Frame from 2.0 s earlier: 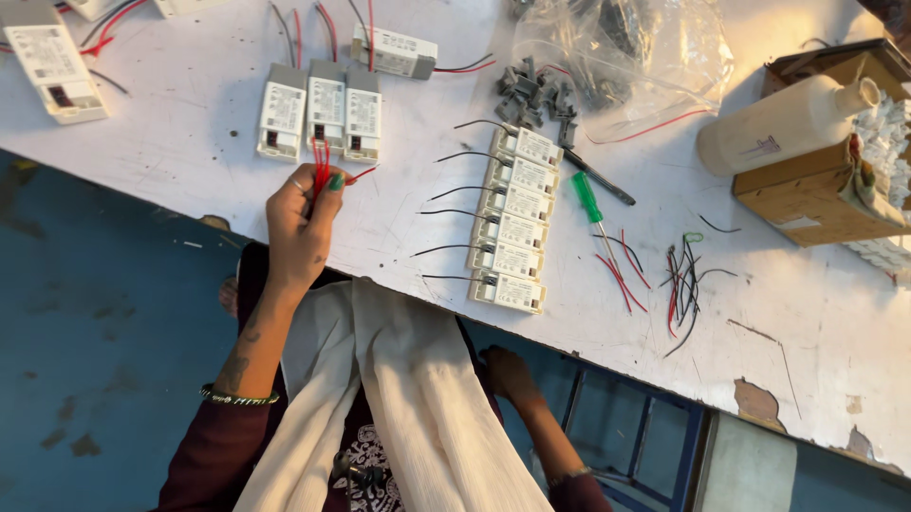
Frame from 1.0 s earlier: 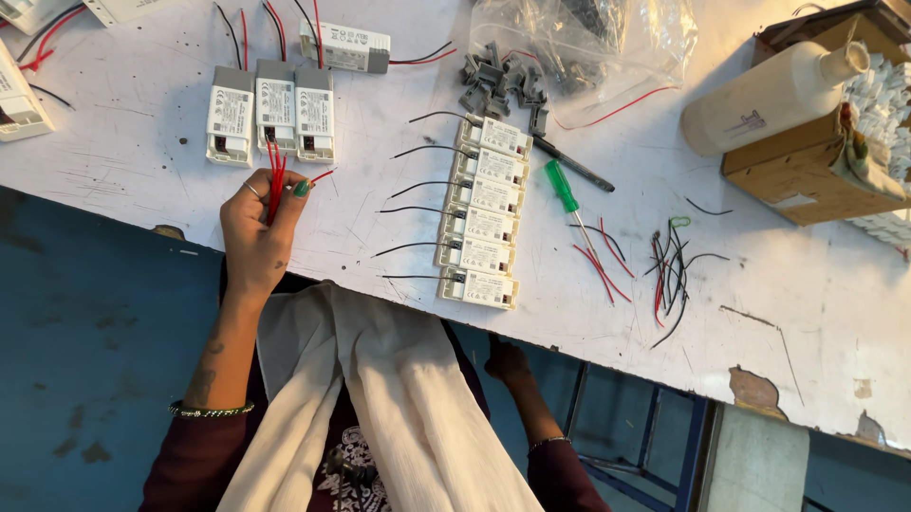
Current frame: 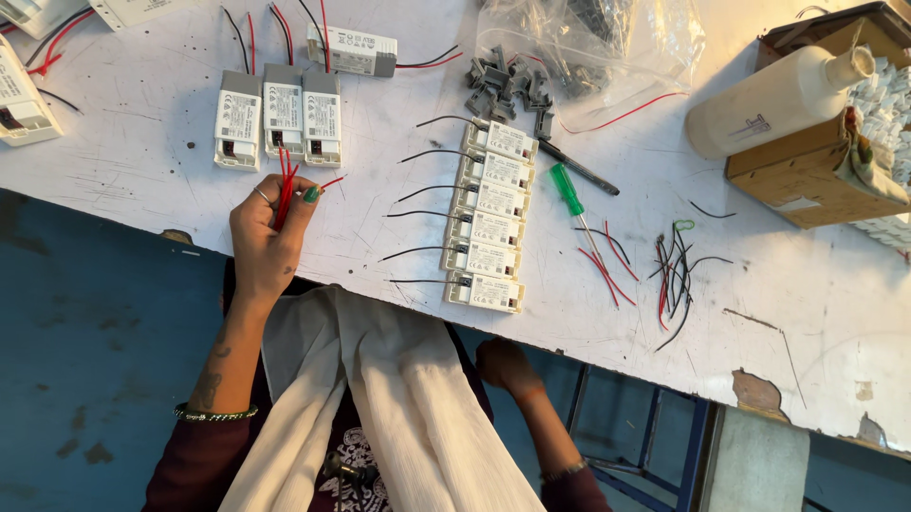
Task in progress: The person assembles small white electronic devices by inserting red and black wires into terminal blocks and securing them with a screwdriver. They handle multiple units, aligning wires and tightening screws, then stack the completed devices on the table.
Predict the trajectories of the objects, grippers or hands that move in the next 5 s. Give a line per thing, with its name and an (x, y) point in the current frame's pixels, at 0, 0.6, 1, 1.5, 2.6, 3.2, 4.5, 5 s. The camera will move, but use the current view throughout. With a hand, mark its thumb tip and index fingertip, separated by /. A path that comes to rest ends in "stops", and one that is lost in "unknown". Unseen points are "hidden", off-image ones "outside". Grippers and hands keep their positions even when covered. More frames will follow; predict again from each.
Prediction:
bunch of short red wires: (286, 188) (329, 215) (431, 288) (443, 298) (457, 312) (475, 314) (447, 245) (452, 248)
green-handled screwdriver: (572, 202) (565, 189) (702, 236) (593, 321) (554, 324) (546, 322) (534, 256) (530, 255)
black pen: (579, 168) (566, 161) (584, 148) stops
small white electronic device: (485, 292) (485, 292) (485, 292) (490, 301) (502, 309) (504, 305) (490, 301) (490, 301)
left hand: (314, 190)/(314, 198) (353, 219)/(359, 224) (441, 293)/(435, 284) (440, 306)/(439, 300) (461, 320)/(452, 322) (468, 318)/(463, 324) (447, 256)/(440, 252) (450, 255)/(449, 251)
right hand: (472, 362)/(481, 363) (566, 195)/(574, 179) (676, 229)/(702, 216) (654, 313)/(593, 339) (601, 308)/(569, 346) (585, 309)/(559, 345) (580, 237)/(550, 274) (576, 231)/(545, 271)

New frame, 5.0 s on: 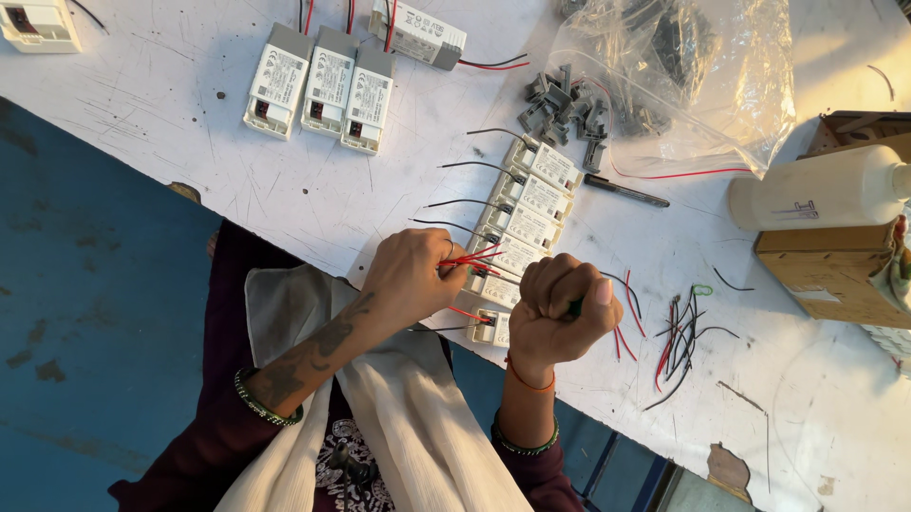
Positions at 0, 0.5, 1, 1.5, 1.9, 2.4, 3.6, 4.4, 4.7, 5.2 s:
bunch of short red wires: (467, 260) (474, 267) (390, 199) (487, 203) (477, 203) (478, 213) (481, 220) (458, 234) (447, 153) (490, 203)
green-handled screwdriver: (554, 297) (549, 302) (563, 299) (572, 260) (570, 254) (566, 248) (570, 242) (548, 258) (591, 252) (587, 227)
left hand: (463, 267)/(462, 262) (462, 272)/(462, 272) (413, 209)/(408, 210) (476, 205)/(484, 192) (479, 213)/(475, 206) (474, 220)/(481, 214) (474, 226)/(480, 228) (462, 238)/(464, 237) (440, 165)/(450, 142) (482, 206)/(483, 204)
right hand: (608, 285)/(562, 315) (596, 292)/(559, 321) (620, 291)/(573, 315) (630, 238)/(584, 273) (625, 231)/(582, 263) (620, 222)/(578, 255) (618, 214)/(583, 252) (578, 232)/(554, 267) (643, 227)/(598, 257) (643, 201)/(600, 234)

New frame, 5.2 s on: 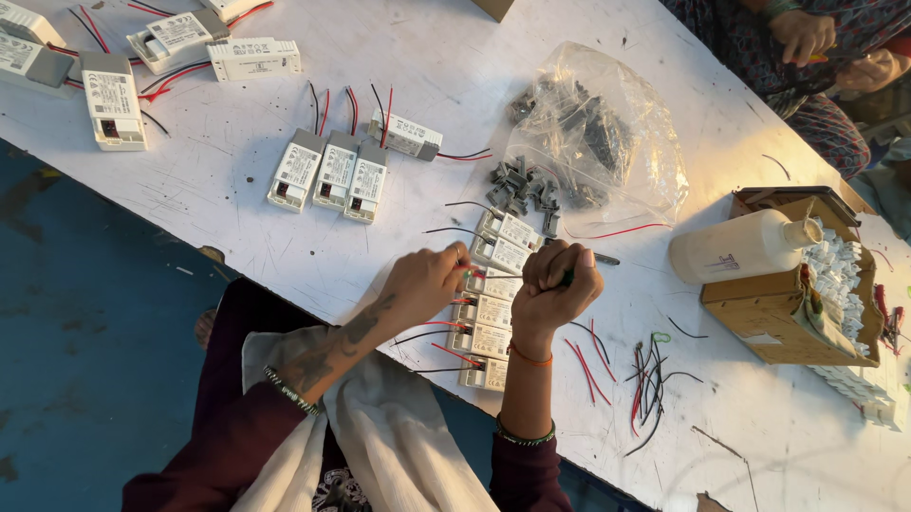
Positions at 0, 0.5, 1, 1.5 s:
right hand: (589, 253)/(559, 283) (583, 249)/(552, 281) (580, 247)/(551, 280) (568, 239)/(541, 274)

